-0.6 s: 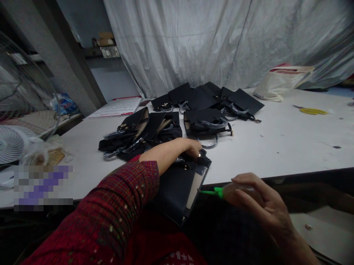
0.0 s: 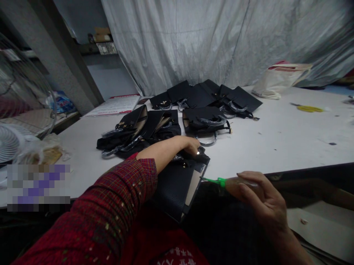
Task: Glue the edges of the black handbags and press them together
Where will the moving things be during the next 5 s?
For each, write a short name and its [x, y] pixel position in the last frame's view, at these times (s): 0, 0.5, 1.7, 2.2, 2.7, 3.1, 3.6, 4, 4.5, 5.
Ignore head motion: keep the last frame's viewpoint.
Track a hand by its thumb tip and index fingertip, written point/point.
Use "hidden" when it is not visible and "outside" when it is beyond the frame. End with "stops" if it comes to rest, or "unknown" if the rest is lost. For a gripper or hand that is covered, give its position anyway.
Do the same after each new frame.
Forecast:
black handbag with beige side panels: [180, 185] [180, 185] [179, 184] [179, 184] [178, 183] [176, 183] [171, 168] [180, 162] [178, 167] [181, 165]
glue bottle with green nozzle: [241, 188] [236, 191] [233, 216] [237, 193] [236, 217] [233, 213] [276, 219] [253, 197] [238, 187] [233, 184]
left hand: [194, 159]/[194, 156] [194, 159]/[195, 154] [196, 159]/[195, 156] [196, 159]/[195, 156] [195, 159]/[195, 156] [194, 157]/[194, 156] [194, 136]/[193, 135] [193, 133]/[196, 130] [188, 140]/[189, 134] [193, 138]/[199, 132]
right hand: [243, 187]/[242, 179] [236, 188]/[235, 180] [233, 212]/[231, 198] [238, 192]/[239, 183] [236, 213]/[233, 200] [234, 211]/[232, 201] [279, 211]/[276, 199] [254, 192]/[257, 184] [236, 183]/[238, 175] [233, 181]/[234, 174]

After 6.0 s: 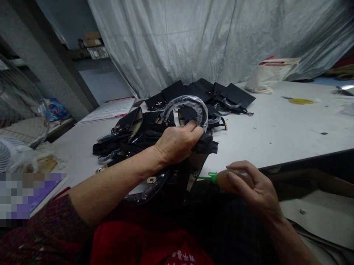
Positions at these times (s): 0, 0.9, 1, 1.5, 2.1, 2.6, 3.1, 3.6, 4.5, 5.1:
black handbag with beige side panels: [176, 174] [177, 174] [176, 174] [177, 176] [177, 175] [176, 176] [175, 178] [173, 182] [170, 186] [168, 192]
glue bottle with green nozzle: [231, 180] [231, 191] [233, 186] [233, 198] [236, 199] [233, 204] [232, 210] [232, 215] [229, 206] [229, 206]
left hand: [191, 140]/[196, 136] [188, 143]/[195, 137] [187, 143]/[195, 137] [187, 144]/[195, 137] [187, 145]/[194, 137] [187, 144]/[194, 137] [185, 145]/[192, 138] [184, 148]/[191, 140] [180, 152]/[186, 145] [171, 170]/[177, 161]
right hand: [229, 173]/[230, 169] [230, 187]/[230, 178] [232, 187]/[234, 178] [232, 194]/[232, 184] [235, 200]/[234, 189] [234, 208]/[234, 196] [231, 212]/[230, 198] [229, 210]/[227, 197] [228, 211]/[227, 198] [230, 207]/[229, 194]

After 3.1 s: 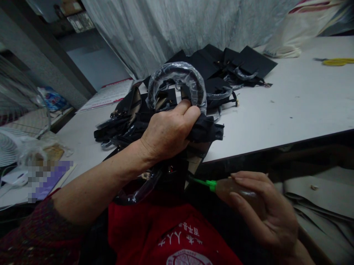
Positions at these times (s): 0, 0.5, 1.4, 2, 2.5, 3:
black handbag with beige side panels: [173, 165] [172, 169] [168, 173] [165, 181] [167, 182] [167, 179]
glue bottle with green nozzle: [237, 195] [236, 200] [233, 192] [234, 191] [245, 192] [243, 202]
left hand: [185, 128]/[193, 119] [183, 131]/[192, 121] [178, 137]/[185, 128] [168, 158]/[175, 146] [163, 174]/[170, 163] [157, 194]/[164, 187]
right hand: [235, 197]/[235, 184] [234, 195]/[232, 182] [232, 196]/[232, 184] [234, 192]/[234, 180] [242, 185]/[241, 174] [243, 203]/[239, 189]

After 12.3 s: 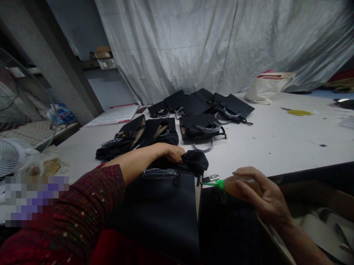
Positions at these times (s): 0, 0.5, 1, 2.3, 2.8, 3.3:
glue bottle with green nozzle: [240, 187] [240, 181] [237, 185] [239, 208] [241, 221] [245, 240]
right hand: [238, 183]/[237, 175] [238, 180]/[237, 170] [239, 184]/[238, 174] [240, 211]/[237, 198] [242, 227]/[239, 211] [244, 241]/[239, 222]

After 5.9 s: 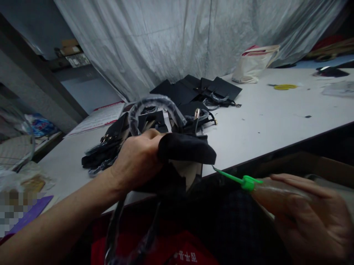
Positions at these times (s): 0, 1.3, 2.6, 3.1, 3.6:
black handbag with beige side panels: [163, 168] [163, 179] [161, 189] [161, 190] [159, 194]
glue bottle with green nozzle: [279, 197] [230, 159] [232, 179] [232, 181] [236, 187]
left hand: [163, 150]/[168, 142] [166, 162]/[160, 164] [163, 173]/[159, 174] [160, 176]/[157, 177] [158, 179]/[157, 180]
right hand: [287, 199]/[285, 183] [228, 156]/[228, 150] [232, 178]/[231, 166] [233, 181]/[232, 170] [234, 180]/[230, 174]

